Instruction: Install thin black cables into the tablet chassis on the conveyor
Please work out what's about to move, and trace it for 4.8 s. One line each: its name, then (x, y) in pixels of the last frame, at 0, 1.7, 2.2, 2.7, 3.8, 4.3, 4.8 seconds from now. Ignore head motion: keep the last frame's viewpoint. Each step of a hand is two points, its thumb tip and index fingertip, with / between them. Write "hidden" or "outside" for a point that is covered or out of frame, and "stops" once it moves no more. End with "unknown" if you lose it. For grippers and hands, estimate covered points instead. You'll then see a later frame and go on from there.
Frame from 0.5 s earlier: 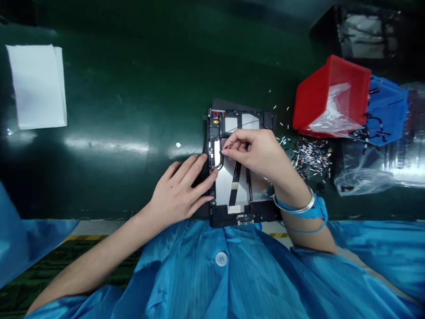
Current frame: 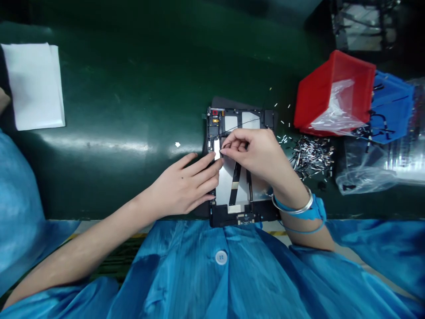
open black tablet chassis: (242, 167) (236, 152) (274, 89) outside hidden hidden hidden
thin curved black cable: (220, 154) (215, 123) hidden hidden hidden hidden hidden
left hand: (216, 195)/(216, 177) (187, 183)/(182, 144) unknown
right hand: (224, 149)/(223, 149) (268, 169)/(260, 147) (345, 201)/(332, 197) (326, 197)/(319, 195) (333, 196)/(327, 198) (321, 190)/(314, 189) (322, 191)/(317, 191)

